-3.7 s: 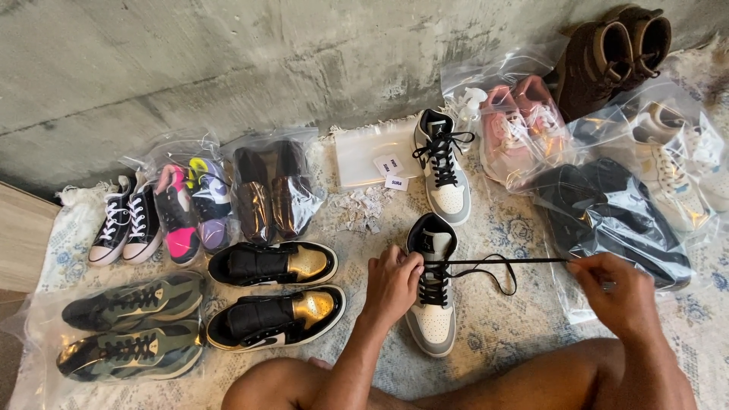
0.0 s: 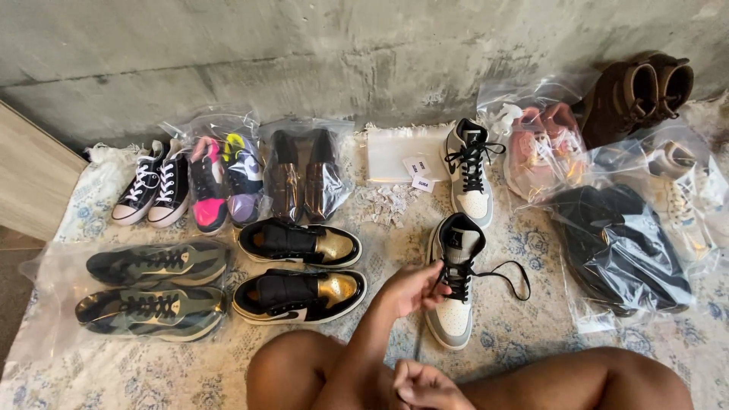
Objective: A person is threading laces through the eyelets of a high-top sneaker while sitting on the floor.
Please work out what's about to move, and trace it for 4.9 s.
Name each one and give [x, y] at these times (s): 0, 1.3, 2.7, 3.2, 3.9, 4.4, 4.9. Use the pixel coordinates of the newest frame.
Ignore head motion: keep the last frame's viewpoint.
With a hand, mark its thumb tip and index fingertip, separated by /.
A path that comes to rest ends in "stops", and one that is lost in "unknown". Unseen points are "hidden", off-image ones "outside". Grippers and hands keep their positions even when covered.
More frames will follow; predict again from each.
grey and white high-top sneaker: [454, 280] [455, 285] [469, 295] [469, 295] [459, 277] [451, 278] [459, 272]
black shoelace: [459, 278] [460, 287] [491, 284] [535, 291] [463, 279] [458, 278] [470, 262]
left hand: [439, 267]/[443, 280] [444, 279]/[439, 281] [487, 223]/[491, 226] [547, 249]/[572, 234] [453, 274]/[437, 272] [449, 281]/[445, 285] [469, 271]/[462, 275]
right hand: [396, 388]/[398, 391] [468, 285]/[473, 289] [603, 232]/[584, 254] [661, 257]/[620, 241] [470, 291]/[483, 288] [469, 291]/[470, 292] [477, 280]/[477, 288]

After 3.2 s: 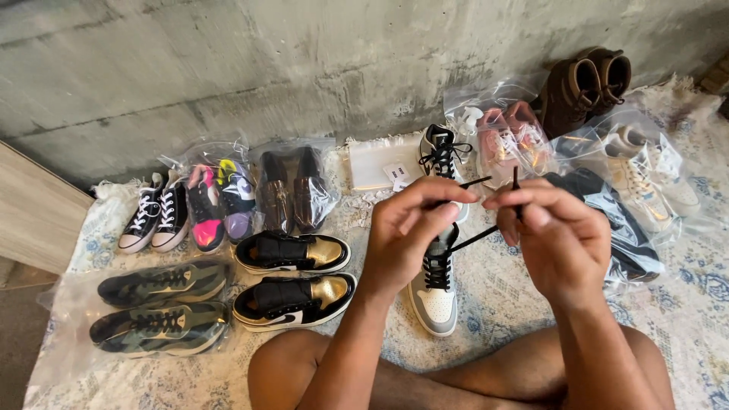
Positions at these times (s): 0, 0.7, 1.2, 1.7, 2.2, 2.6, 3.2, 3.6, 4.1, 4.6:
grey and white high-top sneaker: [435, 279] [434, 270] [429, 273] [433, 264] [431, 272] [431, 272] [431, 272] [431, 272] [434, 275] [441, 264]
black shoelace: [449, 252] [437, 271] [433, 270] [435, 252] [444, 251] [439, 267] [432, 274] [431, 273] [436, 278] [444, 265]
left hand: [451, 215]/[466, 200] [427, 267]/[412, 267] [424, 274]/[421, 278] [434, 259]/[429, 264] [429, 267]/[430, 274] [425, 282]/[429, 288] [416, 279]/[404, 283] [387, 297]/[378, 296] [420, 277]/[416, 277] [441, 270]/[444, 274]
right hand: [541, 211]/[508, 202] [443, 280]/[455, 276] [444, 281]/[446, 282] [443, 267]/[445, 275] [467, 277]/[471, 295] [484, 277]/[481, 293] [458, 288]/[456, 287] [476, 308]/[485, 295] [456, 291]/[459, 291] [456, 289]/[455, 294]

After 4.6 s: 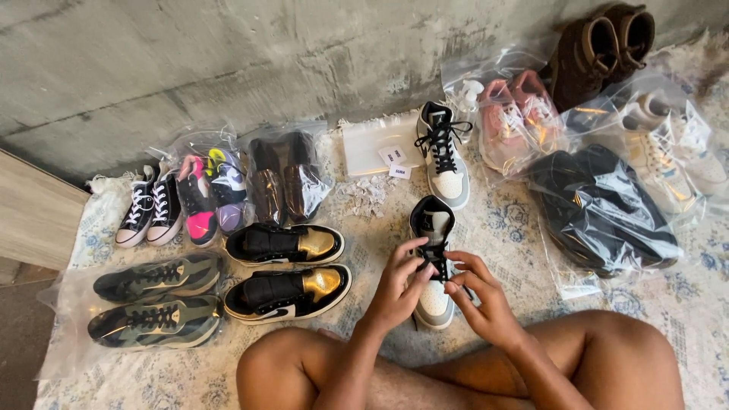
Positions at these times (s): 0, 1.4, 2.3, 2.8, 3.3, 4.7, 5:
black shoelace: [435, 263] [424, 264] [422, 262] [425, 262] [425, 262] [427, 277] [427, 277]
left hand: [431, 270]/[435, 272] [419, 274]/[415, 276] [399, 253]/[404, 266] [405, 259]/[395, 262] [415, 285]/[418, 282] [418, 305]/[413, 314] [424, 313]/[414, 322]
right hand: [448, 289]/[447, 294] [433, 287]/[434, 285] [460, 261]/[446, 271] [443, 271]/[446, 257] [427, 289]/[427, 284] [433, 304]/[442, 307] [438, 307]/[434, 305]

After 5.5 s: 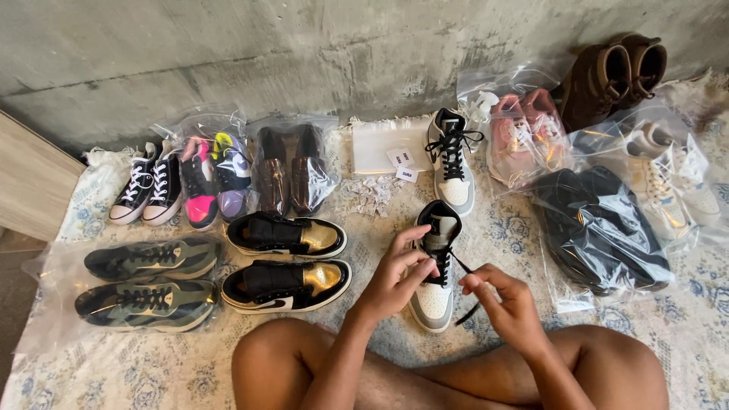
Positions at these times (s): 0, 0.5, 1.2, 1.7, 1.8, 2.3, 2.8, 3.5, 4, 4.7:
black shoelace: [447, 262] [442, 259] [431, 275] [442, 274] [444, 273] [450, 272] [444, 275] [442, 278] stops
left hand: [433, 264]/[434, 277] [409, 288]/[413, 306] [416, 274]/[412, 261] [438, 279]/[445, 272] [445, 284]/[452, 279] [455, 278]/[449, 274] [436, 267]/[439, 273] [445, 268]/[450, 275] [446, 271]/[443, 272] [439, 271]/[438, 268]
right hand: [471, 282]/[462, 289] [535, 304]/[523, 334] [452, 284]/[449, 274] [457, 276]/[453, 275] [457, 277]/[455, 280] [459, 273]/[456, 273] [449, 276]/[444, 278] [444, 284]/[437, 287] [447, 286]/[442, 284] [446, 285]/[445, 278]

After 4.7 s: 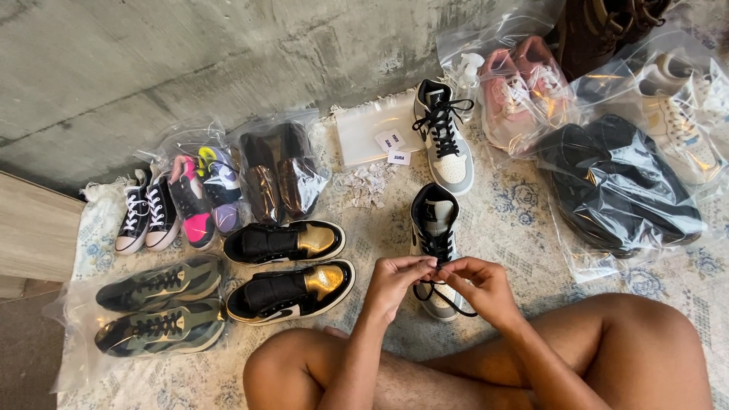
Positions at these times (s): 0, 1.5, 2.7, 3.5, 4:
black shoelace: [437, 271] [436, 272] [424, 270] [395, 284] [426, 267]
left hand: [434, 262]/[434, 258] [432, 262]/[432, 249] [332, 236]/[332, 225] [320, 231]/[317, 233] [438, 290]/[434, 294]
right hand: [444, 275]/[442, 268] [443, 271]/[439, 268] [448, 288]/[438, 292] [415, 311]/[417, 317] [474, 251]/[459, 267]

